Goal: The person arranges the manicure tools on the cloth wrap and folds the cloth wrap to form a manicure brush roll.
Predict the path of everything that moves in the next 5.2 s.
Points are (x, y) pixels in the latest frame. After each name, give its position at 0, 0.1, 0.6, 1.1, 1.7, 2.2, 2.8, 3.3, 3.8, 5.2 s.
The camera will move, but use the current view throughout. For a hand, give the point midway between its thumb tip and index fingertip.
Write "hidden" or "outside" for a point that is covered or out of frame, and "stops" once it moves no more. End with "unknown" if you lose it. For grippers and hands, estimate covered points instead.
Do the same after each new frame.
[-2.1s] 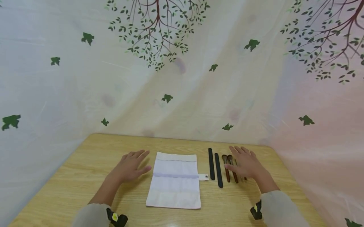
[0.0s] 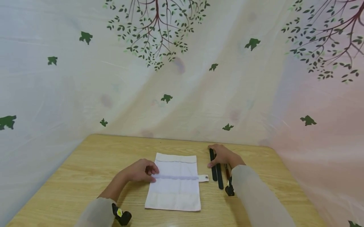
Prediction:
black nail file: (213, 165) (213, 165) (213, 161) (214, 157) (201, 151) (180, 152) (167, 151) (165, 155) (165, 158) (159, 167)
right hand: (208, 156) (209, 156) (208, 147) (209, 140) (198, 130) (182, 132) (175, 133) (171, 137) (173, 142) (165, 150)

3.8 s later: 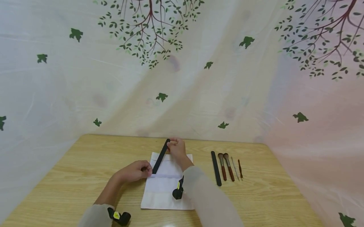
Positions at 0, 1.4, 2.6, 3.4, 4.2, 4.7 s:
black nail file: (161, 157) (155, 166) (153, 174) (152, 177) (152, 182) (152, 182)
left hand: (151, 173) (151, 173) (151, 173) (151, 173) (162, 175) (161, 176)
right hand: (168, 141) (160, 149) (157, 155) (156, 156) (186, 142) (210, 148)

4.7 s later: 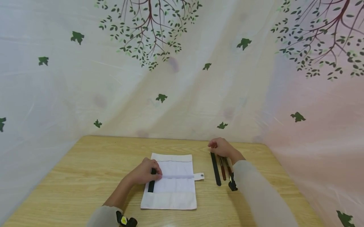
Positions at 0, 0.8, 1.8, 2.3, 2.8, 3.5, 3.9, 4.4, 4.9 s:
black nail file: (216, 169) (215, 168) (213, 167) (211, 159) (206, 148) (175, 152) (169, 155) (169, 157) (167, 162)
right hand: (210, 148) (210, 155) (211, 153) (208, 143) (206, 129) (181, 132) (174, 136) (174, 140) (172, 146)

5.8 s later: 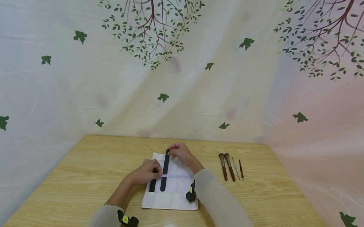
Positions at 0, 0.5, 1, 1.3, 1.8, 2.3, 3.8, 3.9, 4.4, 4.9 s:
black nail file: (165, 170) (165, 173) (165, 175) (165, 177) (165, 178) (164, 184) stops
left hand: (161, 175) (161, 175) (161, 175) (161, 175) (162, 175) (167, 170) (172, 176) stops
right hand: (169, 151) (168, 152) (168, 155) (167, 158) (167, 159) (169, 153) (223, 153) (224, 155) (221, 161) (216, 162)

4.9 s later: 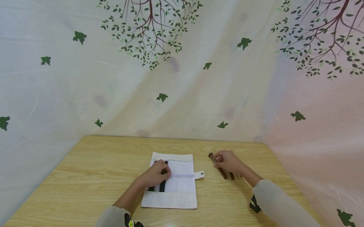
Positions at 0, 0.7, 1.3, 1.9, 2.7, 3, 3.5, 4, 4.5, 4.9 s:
brush with red-brown handle: (218, 166) (211, 160) (190, 152) (175, 156) (173, 164) (173, 166) (172, 171) (171, 176) stops
right hand: (215, 161) (207, 156) (187, 148) (175, 150) (172, 155) (173, 157) (172, 159) (173, 164) (174, 167) (174, 167)

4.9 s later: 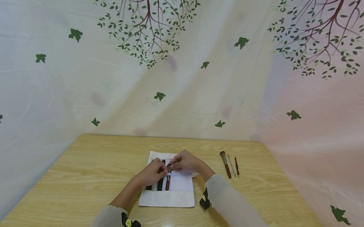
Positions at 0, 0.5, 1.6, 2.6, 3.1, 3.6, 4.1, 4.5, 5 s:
brush with red-brown handle: (168, 177) (168, 185) stops
brush with red-brown handle: (226, 165) (226, 165) (226, 165) (226, 165) (218, 164) (216, 162) (196, 154) (182, 153) (177, 157)
left hand: (167, 173) (172, 168) (177, 174) stops
right hand: (171, 166) (175, 160) (217, 150) (223, 157) (216, 155) (209, 157) (192, 146) (181, 144) (178, 149)

